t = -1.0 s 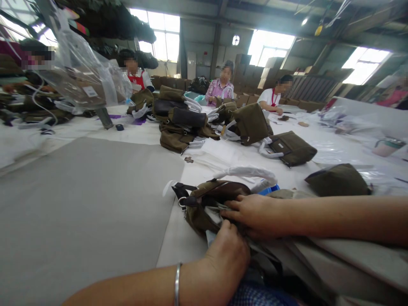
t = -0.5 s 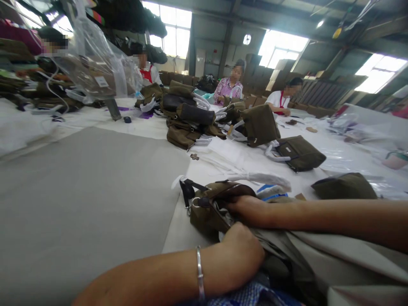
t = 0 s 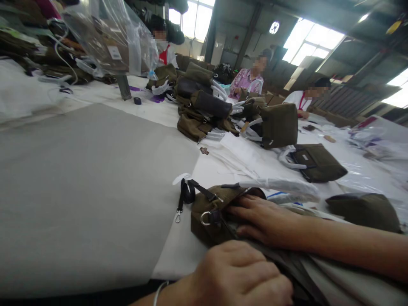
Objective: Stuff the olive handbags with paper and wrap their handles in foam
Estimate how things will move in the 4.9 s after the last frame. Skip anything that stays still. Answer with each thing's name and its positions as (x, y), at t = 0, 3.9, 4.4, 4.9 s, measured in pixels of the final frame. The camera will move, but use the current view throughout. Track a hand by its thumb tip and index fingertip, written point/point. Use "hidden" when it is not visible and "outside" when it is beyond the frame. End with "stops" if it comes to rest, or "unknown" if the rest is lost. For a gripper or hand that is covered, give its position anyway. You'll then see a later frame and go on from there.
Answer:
left hand: (281, 292)/(278, 284) (200, 183)/(205, 179) (203, 203)/(204, 192) unknown

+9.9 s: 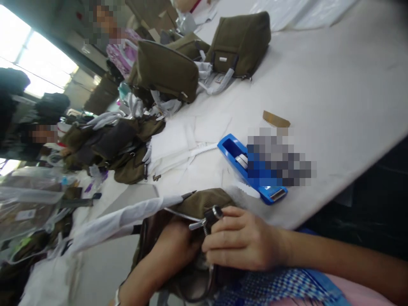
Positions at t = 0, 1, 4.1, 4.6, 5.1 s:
olive handbag with foam-wrapped handles: (188, 242) outside outside outside outside
grey stuffing paper sheet: (102, 259) outside hidden outside outside
left hand: (203, 239)/(207, 223) (166, 274)/(151, 270) outside outside/(189, 296) (125, 303)/(110, 281)
right hand: (213, 263)/(207, 262) outside unknown

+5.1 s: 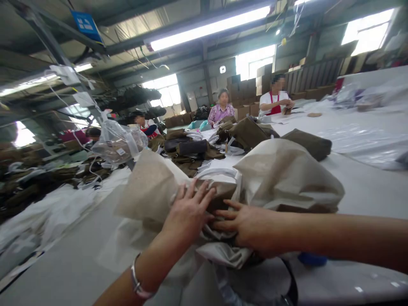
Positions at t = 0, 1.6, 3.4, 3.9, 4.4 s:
olive handbag with foam-wrapped handles: (233, 268) (217, 212) hidden (226, 225) (225, 248)
grey stuffing paper sheet: (229, 196) (250, 207) (243, 212) (246, 218) (241, 220)
left hand: (211, 214)/(216, 196) (194, 194)/(195, 198) unknown
right hand: (245, 249)/(235, 245) (241, 253)/(239, 249) (240, 212)/(229, 212) (238, 227)/(224, 226) (226, 208)/(223, 208)

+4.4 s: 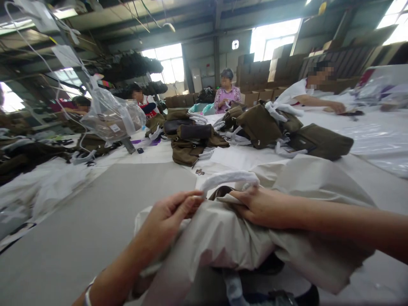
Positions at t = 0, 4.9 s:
olive handbag with foam-wrapped handles: (239, 263) (239, 218)
grey stuffing paper sheet: (255, 225) (243, 184)
left hand: (198, 203)/(204, 194) (229, 229)/(236, 220)
right hand: (234, 206)/(229, 205) (229, 225)/(227, 232)

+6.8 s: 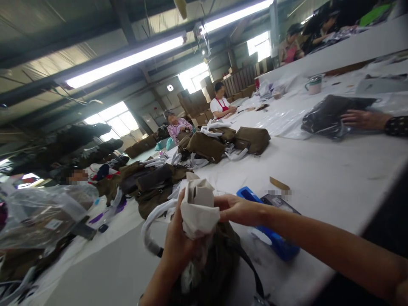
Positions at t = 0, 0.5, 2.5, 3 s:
olive handbag with foam-wrapped handles: (214, 268) (211, 270) outside outside
grey stuffing paper sheet: (199, 217) (205, 246) hidden (204, 289)
left hand: (203, 222)/(183, 190) (182, 266)/(205, 230) (222, 278)/(221, 261) (205, 259)/(209, 251)
right hand: (211, 221)/(195, 217) (214, 220)/(211, 213) (224, 252)/(221, 241) (220, 237)/(217, 233)

